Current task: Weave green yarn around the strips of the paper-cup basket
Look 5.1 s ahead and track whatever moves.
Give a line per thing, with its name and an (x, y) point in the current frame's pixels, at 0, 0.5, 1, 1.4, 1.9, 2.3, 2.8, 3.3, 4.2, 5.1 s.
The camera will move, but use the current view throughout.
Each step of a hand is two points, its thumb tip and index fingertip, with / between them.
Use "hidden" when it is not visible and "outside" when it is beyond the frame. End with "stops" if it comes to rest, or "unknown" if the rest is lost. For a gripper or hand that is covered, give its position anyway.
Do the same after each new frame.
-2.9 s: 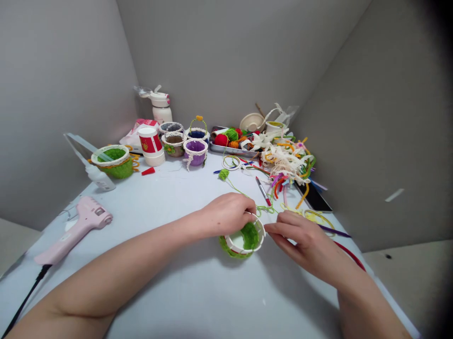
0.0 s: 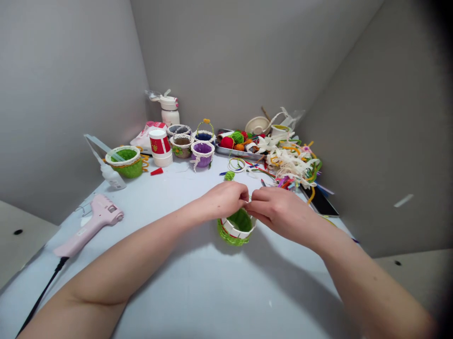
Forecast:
green yarn-woven paper-cup basket: (236, 228) (239, 227) (243, 232) (244, 234) stops
green yarn strand: (248, 200) (254, 205) (251, 200) (256, 208) (262, 210) (258, 208) (266, 210) (266, 209) (263, 215) (262, 214)
left hand: (243, 201)/(245, 204) (247, 205)/(246, 205) (236, 208)/(233, 212) (252, 213)/(253, 215) (257, 212)/(250, 215) (252, 211)/(251, 215) (255, 212)/(251, 216) (256, 213)/(250, 216) (259, 219)/(262, 221) (257, 213)/(259, 215)
right hand: (250, 210)/(247, 216) (261, 216)/(261, 222) (257, 216)/(253, 221) (257, 217)/(254, 225) (269, 219)/(266, 225) (262, 223)/(259, 227) (276, 225)/(270, 228) (271, 229)/(268, 236) (262, 221)/(258, 228) (265, 229)/(264, 235)

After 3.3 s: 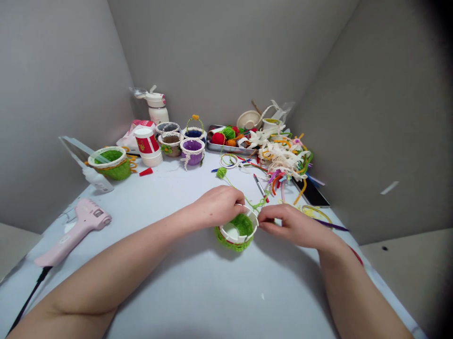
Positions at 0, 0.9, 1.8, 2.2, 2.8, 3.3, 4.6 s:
green yarn strand: (256, 204) (254, 210) (251, 209) (259, 212) (249, 203) (256, 211) (255, 217)
left hand: (246, 208)/(241, 212) (249, 215)/(252, 217) (247, 209)/(249, 210) (250, 207)/(247, 209) (236, 207)/(242, 205) (249, 210)/(248, 212) (246, 209)/(247, 211)
right hand: (262, 224)/(259, 231) (252, 217)/(250, 224) (254, 224)/(254, 230) (270, 219)/(267, 222) (256, 216)/(252, 220) (262, 220)/(260, 224) (260, 230)/(259, 236)

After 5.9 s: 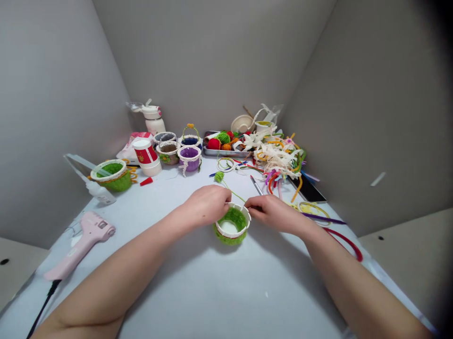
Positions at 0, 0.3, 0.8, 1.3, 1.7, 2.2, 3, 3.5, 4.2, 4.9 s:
green yarn-woven paper-cup basket: (231, 225) (230, 226) (228, 224) (228, 223) (230, 225) (231, 225) (240, 228) stops
green yarn strand: (239, 197) (241, 199) (242, 199) (245, 205) (237, 200) (248, 209) (247, 203) (254, 207) (252, 208) (249, 201)
left hand: (226, 204)/(225, 208) (234, 206)/(233, 208) (234, 208)/(239, 205) (237, 203)/(237, 205) (235, 202)/(237, 203) (237, 203)/(236, 204) (236, 210)/(244, 205) (246, 207)/(246, 208) (246, 207)/(246, 208) (237, 208)/(238, 213)
right hand: (249, 210)/(244, 215) (247, 209)/(243, 214) (245, 210)/(238, 214) (250, 205)/(249, 210) (241, 204)/(241, 209) (254, 209)/(251, 213) (249, 212)/(246, 217) (260, 215)/(259, 219) (259, 216)/(259, 221) (255, 217)/(254, 223)

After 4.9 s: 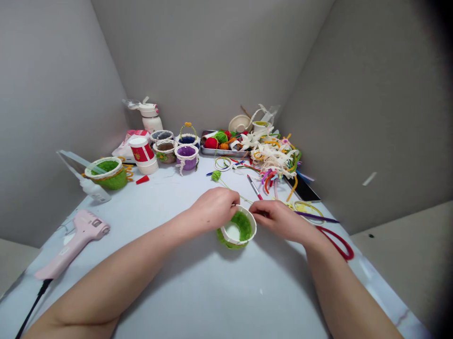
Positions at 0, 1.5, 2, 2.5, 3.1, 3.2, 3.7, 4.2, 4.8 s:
green yarn-woven paper-cup basket: (236, 230) (230, 226) (231, 225) (232, 226) (232, 228) (230, 225) stops
right hand: (252, 215)/(250, 221) (242, 207)/(244, 215) (256, 213)/(251, 217) (253, 222)/(250, 227) (246, 216)/(242, 220) (245, 213)/(241, 216) (246, 212)/(239, 214) (244, 211)/(239, 215) (248, 206)/(245, 212)

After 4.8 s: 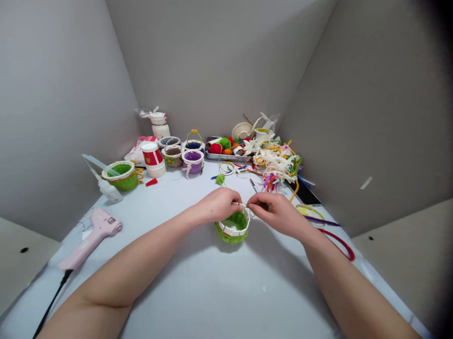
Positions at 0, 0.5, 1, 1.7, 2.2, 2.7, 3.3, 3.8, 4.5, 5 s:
green yarn strand: (248, 209) (246, 206) (252, 208) (244, 202) (245, 199) (245, 200) (244, 204) (235, 199) (252, 208) (240, 200)
left hand: (241, 207)/(240, 210) (242, 207)/(240, 210) (243, 209)/(240, 211) (232, 207)/(230, 210) (232, 204)/(231, 208) (238, 209)/(238, 202) (240, 205)/(236, 206) (233, 203)/(231, 205) (235, 204)/(233, 205) (232, 207)/(230, 209)
right hand: (251, 207)/(248, 212) (250, 215)/(246, 219) (259, 220)/(255, 224) (251, 223)/(250, 230) (250, 215)/(244, 219) (250, 211)/(243, 215) (251, 211)/(246, 214) (241, 202)/(238, 207) (254, 205)/(252, 209) (250, 211)/(245, 216)

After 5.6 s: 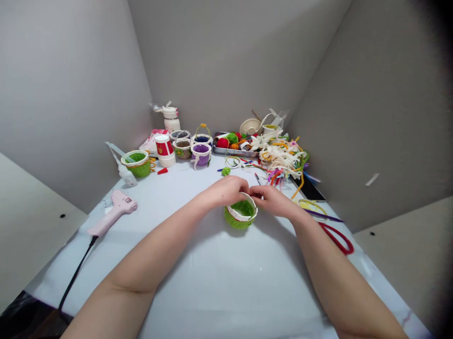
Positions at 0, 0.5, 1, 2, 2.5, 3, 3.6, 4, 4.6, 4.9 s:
green yarn-woven paper-cup basket: (241, 212) (243, 214) (244, 215) (242, 213) (243, 213) (243, 215) (243, 216) (245, 214) (246, 220) (244, 220)
green yarn strand: (251, 194) (257, 198) (248, 197) (254, 198) (257, 201) (260, 205) (256, 206) (263, 205) (261, 203) (259, 203)
left hand: (244, 197)/(247, 196) (245, 195)/(245, 196) (246, 195)/(245, 196) (245, 197)/(247, 199) (251, 198)/(251, 199) (252, 198)/(251, 199) (251, 198)/(249, 199) (251, 199)/(249, 199) (253, 206)/(256, 204) (256, 205)/(255, 206)
right hand: (248, 198)/(248, 204) (259, 194)/(258, 199) (253, 200)/(250, 204) (257, 201)/(255, 205) (260, 204)/(258, 207) (258, 200)/(260, 206) (258, 205)/(257, 210) (267, 206)/(267, 211) (259, 208)/(260, 214) (263, 210)/(261, 213)

